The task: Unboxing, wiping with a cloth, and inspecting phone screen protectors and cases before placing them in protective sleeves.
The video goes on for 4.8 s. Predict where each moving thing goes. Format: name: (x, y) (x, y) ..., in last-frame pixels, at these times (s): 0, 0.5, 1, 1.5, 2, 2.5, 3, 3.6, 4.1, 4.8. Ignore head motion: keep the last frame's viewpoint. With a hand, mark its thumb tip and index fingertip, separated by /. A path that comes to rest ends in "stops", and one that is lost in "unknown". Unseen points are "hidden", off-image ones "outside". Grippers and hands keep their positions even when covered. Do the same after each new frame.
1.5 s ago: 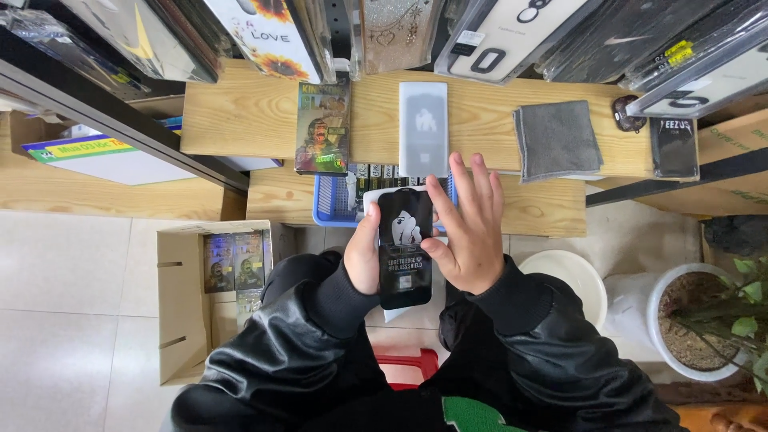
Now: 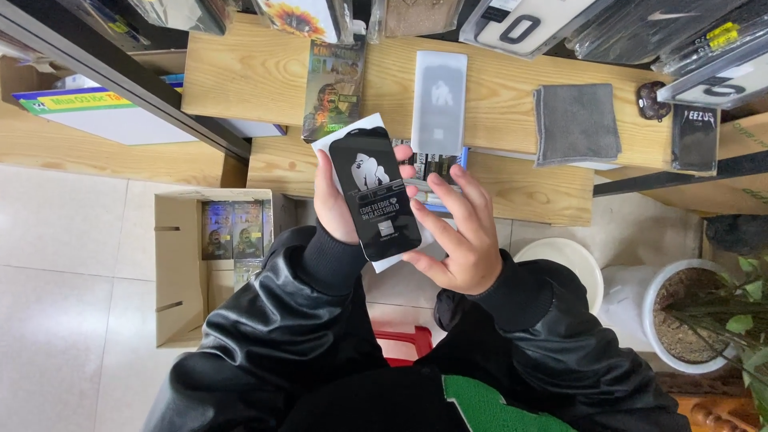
black glass screen protector with gorilla print: (373, 194) (358, 183) (368, 187) (364, 190) (393, 202) (414, 221) (442, 225) (437, 207) (495, 195) (502, 199)
white protective sleeve: (358, 198) (356, 183) (364, 189) (362, 195) (373, 219) (387, 219) (422, 220) (421, 195) (391, 199) (398, 204)
left hand: (320, 149)/(407, 150) (299, 147)/(373, 135) (313, 146)/(391, 142) (308, 147)/(384, 144) (336, 145)/(406, 148) (390, 175)/(415, 158) (448, 273)/(454, 173) (461, 238)/(433, 145) (395, 180)/(402, 145) (403, 185)/(411, 147)
right hand: (403, 256)/(411, 206) (407, 288)/(402, 238) (400, 297)/(379, 255) (422, 288)/(409, 237) (410, 320)/(390, 273) (424, 318)/(394, 267) (463, 278)/(436, 227) (434, 213)/(442, 159) (551, 179)/(473, 164) (561, 184)/(466, 187)

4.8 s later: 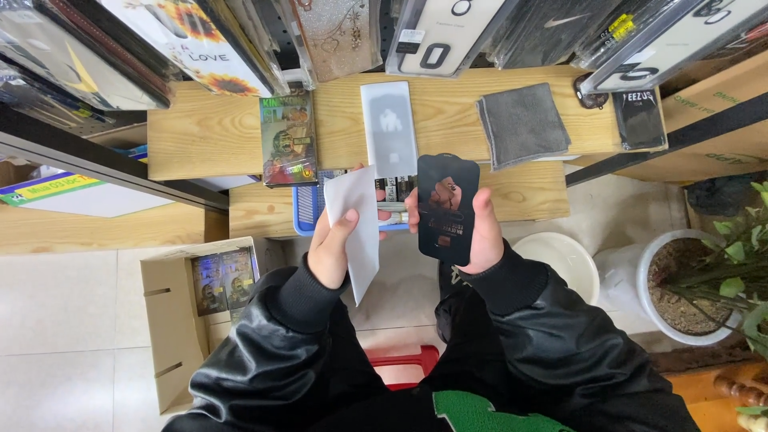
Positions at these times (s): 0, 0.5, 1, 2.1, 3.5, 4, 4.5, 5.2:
black glass screen protector with gorilla print: (446, 209) (441, 207) (444, 206) (412, 207) (363, 224) (351, 211) (360, 226) (414, 214)
white protective sleeve: (356, 230) (359, 231) (361, 232) (391, 223) (343, 252) (337, 243) (335, 253) (394, 232)
left hand: (354, 212)/(361, 174) (356, 207)/(359, 174) (359, 208)/(359, 175) (426, 250)/(389, 179) (319, 202)/(391, 207) (310, 194)/(386, 197) (317, 202)/(391, 217) (404, 236)/(414, 198)
right hand: (494, 186)/(413, 203) (481, 180)/(411, 200) (485, 173)/(418, 194) (400, 225)/(422, 160) (444, 201)/(420, 191) (435, 200)/(411, 198) (433, 203)/(409, 203) (412, 233)/(421, 168)

